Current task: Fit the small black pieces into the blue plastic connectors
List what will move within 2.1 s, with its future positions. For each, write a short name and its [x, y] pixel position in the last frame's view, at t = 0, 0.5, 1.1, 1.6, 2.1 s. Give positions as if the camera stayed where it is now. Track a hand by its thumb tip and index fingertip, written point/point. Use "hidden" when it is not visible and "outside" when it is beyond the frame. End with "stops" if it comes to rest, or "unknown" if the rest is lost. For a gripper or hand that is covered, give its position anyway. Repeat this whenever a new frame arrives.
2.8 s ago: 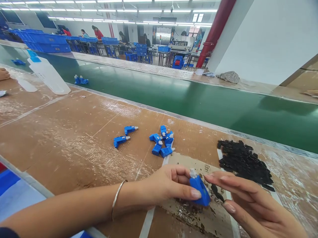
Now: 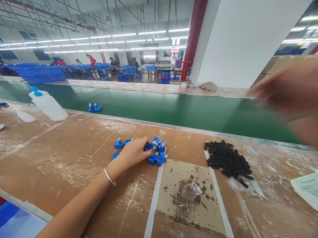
blue plastic connector: [149, 146] [162, 157] [168, 165] [174, 176] [176, 177]
left hand: [151, 150]/[147, 149] [164, 161]/[171, 160] [167, 169]/[177, 168] [171, 179]/[183, 179] [172, 180]/[185, 181]

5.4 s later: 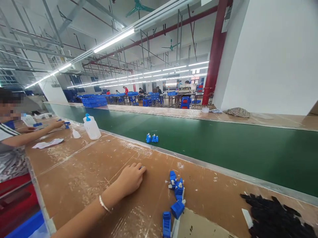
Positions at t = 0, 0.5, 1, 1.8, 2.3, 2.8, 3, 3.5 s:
bunch of blue plastic connectors: [152, 138] [152, 138] [166, 141] [177, 184] [167, 180] stops
small black piece: hidden hidden [255, 229] outside outside outside outside outside
blue plastic connector: hidden hidden hidden [191, 210] [191, 209] [191, 211] [195, 219] [195, 219]
left hand: [138, 175]/[143, 174] [163, 142]/[157, 131] [170, 143]/[167, 141] [180, 186]/[182, 181] [188, 228]/[194, 223] [184, 221]/[189, 223] [191, 219]/[198, 221] [187, 213]/[201, 222]

